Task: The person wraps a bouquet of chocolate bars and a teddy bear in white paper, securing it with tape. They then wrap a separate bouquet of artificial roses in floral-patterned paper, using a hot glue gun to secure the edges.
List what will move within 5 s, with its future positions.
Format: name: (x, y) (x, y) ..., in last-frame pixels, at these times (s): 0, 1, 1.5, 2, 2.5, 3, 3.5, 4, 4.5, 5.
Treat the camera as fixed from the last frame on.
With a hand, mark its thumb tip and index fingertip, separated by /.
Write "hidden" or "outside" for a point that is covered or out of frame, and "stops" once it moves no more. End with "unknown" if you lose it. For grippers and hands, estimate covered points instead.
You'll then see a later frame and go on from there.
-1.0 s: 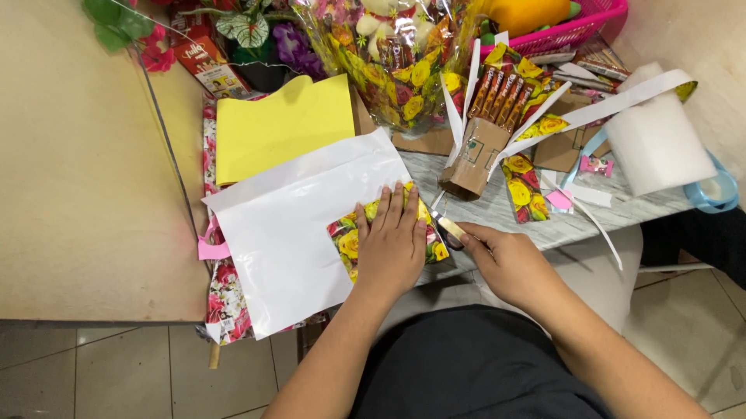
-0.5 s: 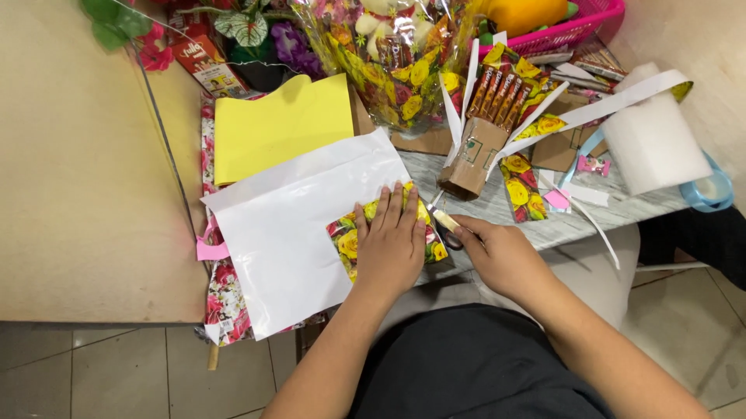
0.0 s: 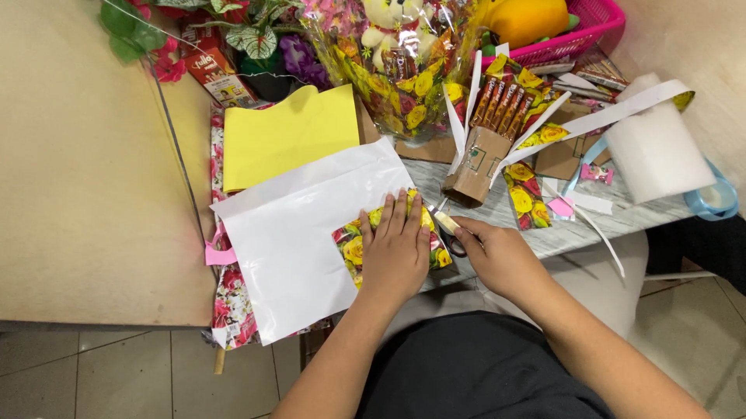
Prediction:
cream and black utility knife: (449, 223) (449, 224) (454, 222) (470, 212) (540, 181) (576, 176) (595, 175) (554, 184) (563, 191) (595, 172)
small floral paper strip with white back: (527, 198) (527, 198) (527, 198) (527, 198) (527, 198) (527, 198) (527, 198) (534, 189) (534, 192) (540, 183)
left hand: (426, 226)/(418, 197) (425, 226)/(418, 196) (425, 225)/(419, 196) (428, 225)/(418, 195) (428, 228)/(420, 195) (427, 228)/(420, 194) (428, 228)/(421, 194) (427, 228)/(420, 194) (422, 222)/(406, 194) (419, 214)/(410, 217)
right hand: (457, 229)/(449, 218) (459, 229)/(452, 220) (463, 230)/(456, 221) (473, 226)/(471, 208) (538, 183)/(514, 174) (587, 160)/(553, 168) (582, 175)/(617, 139) (519, 198)/(545, 198) (542, 210)/(551, 204) (550, 189)/(578, 182)

